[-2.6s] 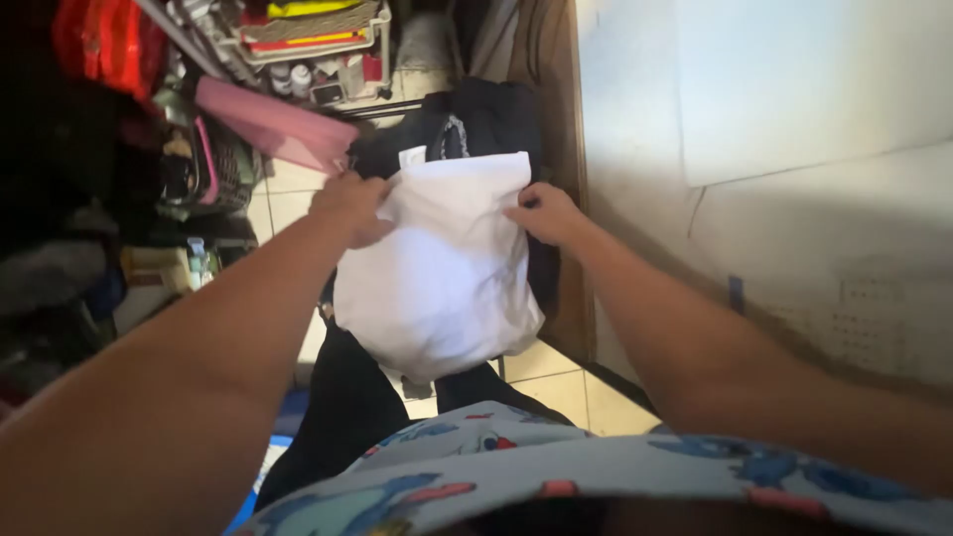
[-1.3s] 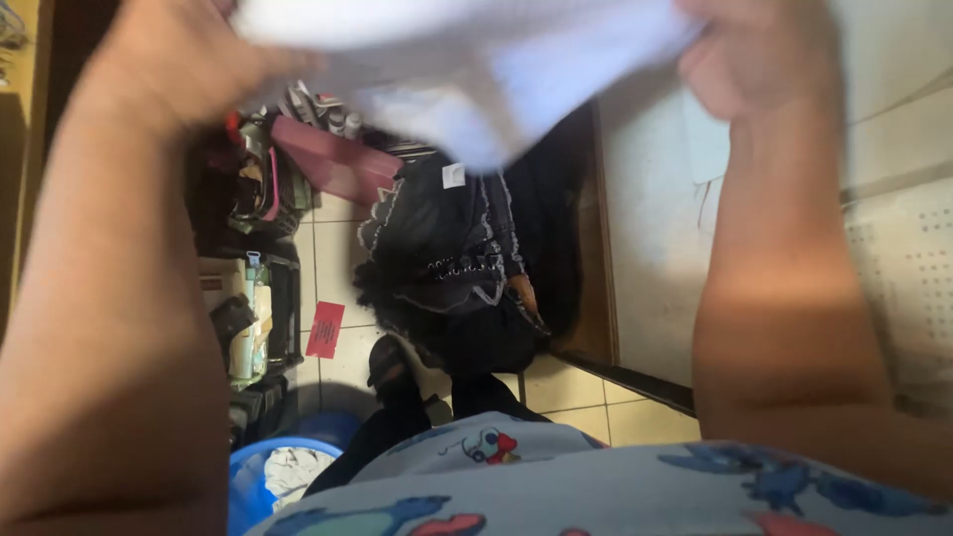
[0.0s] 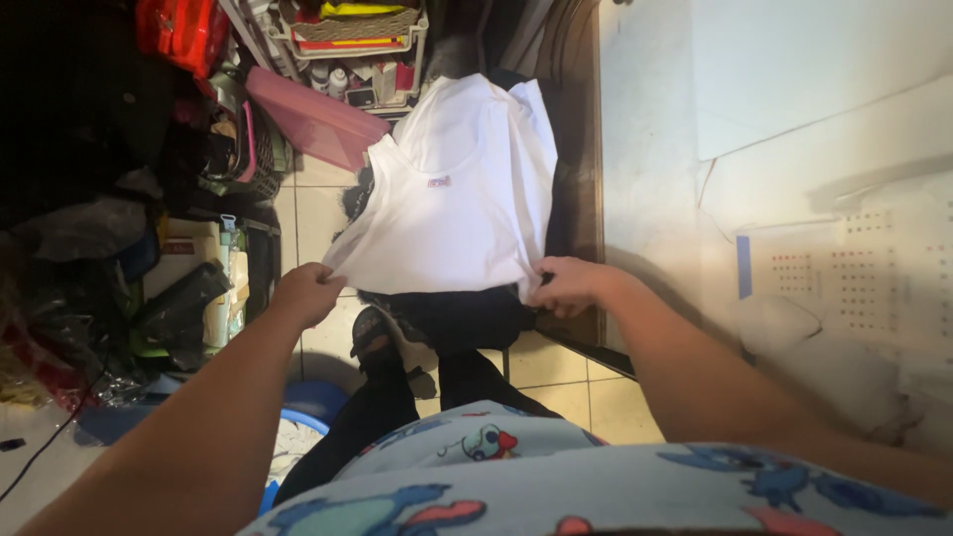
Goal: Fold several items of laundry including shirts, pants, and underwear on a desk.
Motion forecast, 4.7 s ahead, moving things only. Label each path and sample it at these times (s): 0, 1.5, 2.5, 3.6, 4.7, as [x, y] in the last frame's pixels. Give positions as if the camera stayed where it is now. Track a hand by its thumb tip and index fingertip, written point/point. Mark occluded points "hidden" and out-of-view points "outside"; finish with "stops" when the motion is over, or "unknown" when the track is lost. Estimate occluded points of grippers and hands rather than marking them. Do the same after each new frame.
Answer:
white tank top: [454, 201] outside [303, 33] outside [362, 134]
left hand: [345, 282]/[336, 281] outside outside outside [136, 77]/[122, 67]
right hand: [528, 292]/[528, 279] outside outside outside [567, 88]/[554, 68]

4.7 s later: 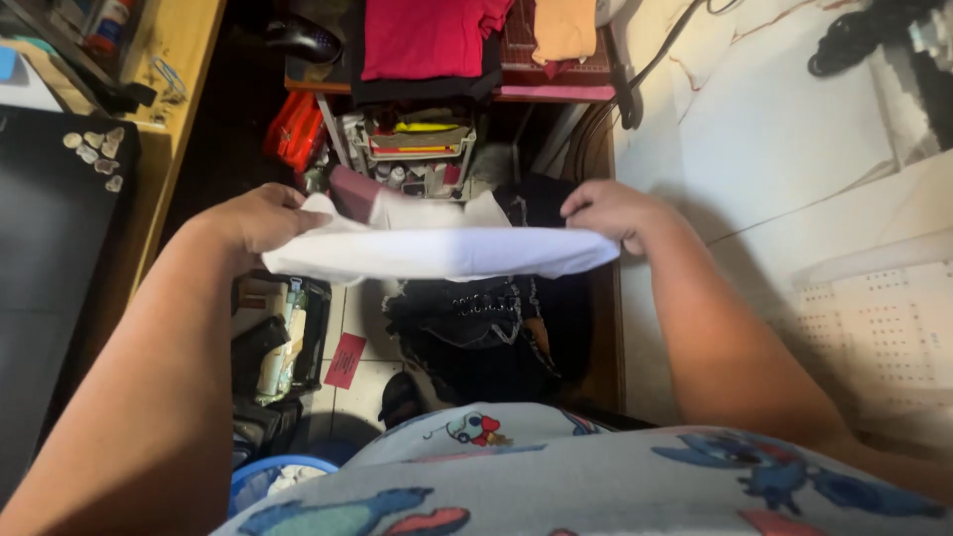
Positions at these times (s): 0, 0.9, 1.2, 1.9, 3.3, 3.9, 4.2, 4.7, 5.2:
white tank top: [439, 247] [429, 213] [410, 203] [394, 165] [399, 149] [451, 194] [371, 265] [444, 234] [445, 240]
left hand: [322, 213]/[311, 210] [273, 173]/[261, 162] [256, 142]/[236, 135] [178, 79]/[189, 99] [179, 14]/[203, 73] [221, 96]/[252, 133] [316, 83]/[371, 114] [394, 61]/[435, 103] [420, 79]/[451, 119]
right hand: [572, 221]/[563, 210] [573, 160]/[573, 161] [565, 221]/[550, 204] [566, 125]/[558, 112] [595, 106]/[584, 107] [541, 131]/[514, 152] [384, 184]/[357, 194] [446, 119]/[448, 112] [440, 139]/[452, 99]

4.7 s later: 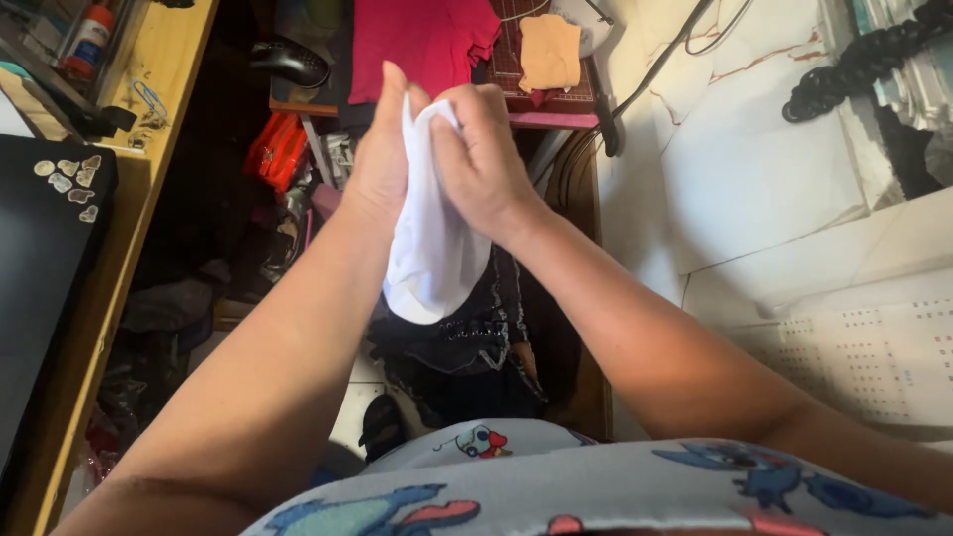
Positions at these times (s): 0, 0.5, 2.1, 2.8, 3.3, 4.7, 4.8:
white tank top: [432, 238] [431, 243] [425, 173] [417, 140] outside [481, 56] [442, 6]
left hand: [382, 68]/[423, 110] [408, 86]/[439, 125] [307, 66]/[310, 58] [305, 60]/[323, 77] outside [478, 62]/[475, 43] [486, 137]/[488, 121]
right hand: [434, 125]/[436, 119] [428, 145]/[440, 106] [513, 111]/[520, 112] [500, 87]/[505, 87] unknown

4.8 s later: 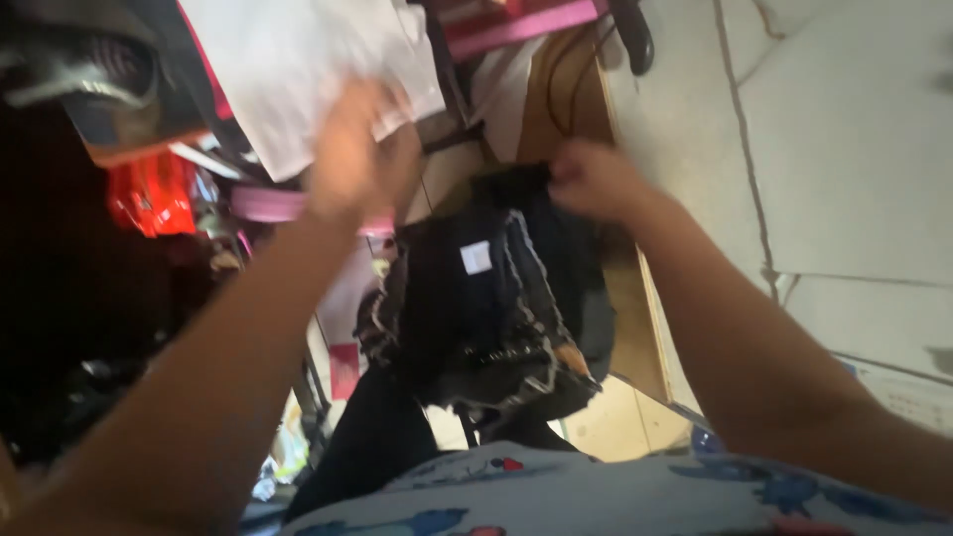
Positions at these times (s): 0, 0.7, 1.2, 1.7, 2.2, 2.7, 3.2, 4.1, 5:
black frayed denim shorts: [474, 316] [468, 326] [478, 300] [543, 252] outside [469, 301] outside hidden hidden
small white sleeveless undershirt: hidden hidden [608, 454] [608, 454] [608, 454] [608, 454] [608, 454] [608, 454] [651, 295]
left hand: [404, 130]/[397, 107] [470, 250]/[468, 230] [401, 194]/[390, 183] [390, 114]/[399, 119] [432, 115]/[393, 76] [363, 202]/[392, 188] [257, 27]/outside unknown
right hand: [555, 192]/[560, 170] [547, 369]/[560, 358] [548, 336]/[544, 310] [576, 150]/[559, 138] [653, 164]/[623, 91] [513, 158]/[495, 131] [328, 9]/outside [512, 87]/[517, 91] [630, 196]/[574, 210]

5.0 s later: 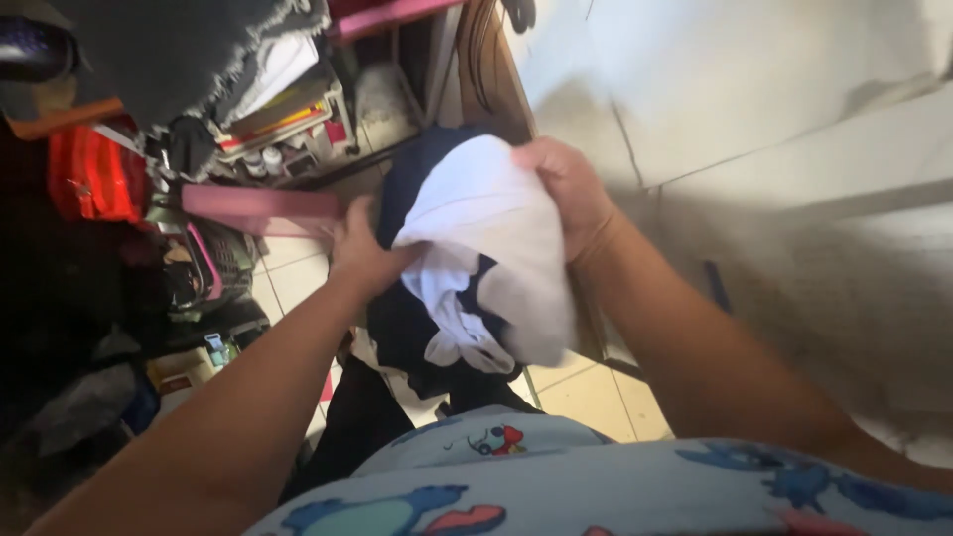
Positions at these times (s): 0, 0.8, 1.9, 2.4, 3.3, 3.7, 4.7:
left hand: [416, 247]/[374, 212] [353, 181]/[445, 174] outside/[79, 180] outside outside outside outside
right hand: [516, 158]/[461, 176] [522, 108]/[480, 125] outside outside outside outside outside

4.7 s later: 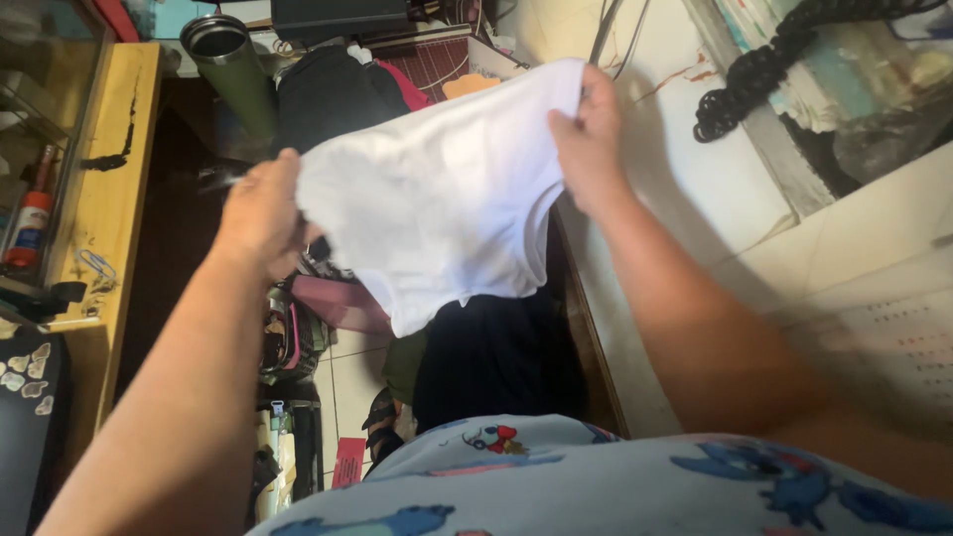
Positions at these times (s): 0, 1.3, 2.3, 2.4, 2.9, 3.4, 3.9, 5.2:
small white sleeveless undershirt: [444, 201] [441, 203] [467, 258] [460, 252] [387, 201] [409, 233] [423, 265] [412, 277]
left hand: [290, 154]/[307, 174] [426, 187]/[428, 150] [432, 227]/[442, 226] [404, 216]/[416, 219] [197, 172]/[208, 173] [258, 169]/[270, 184] [386, 176]/[402, 194] [402, 258]/[405, 214]
right hand: [548, 116]/[568, 70] [520, 156]/[513, 93] [464, 192]/[460, 186] [475, 187]/[472, 178] [549, 136]/[550, 125] [515, 128]/[519, 113] [404, 206]/[408, 180] [415, 251]/[402, 224]

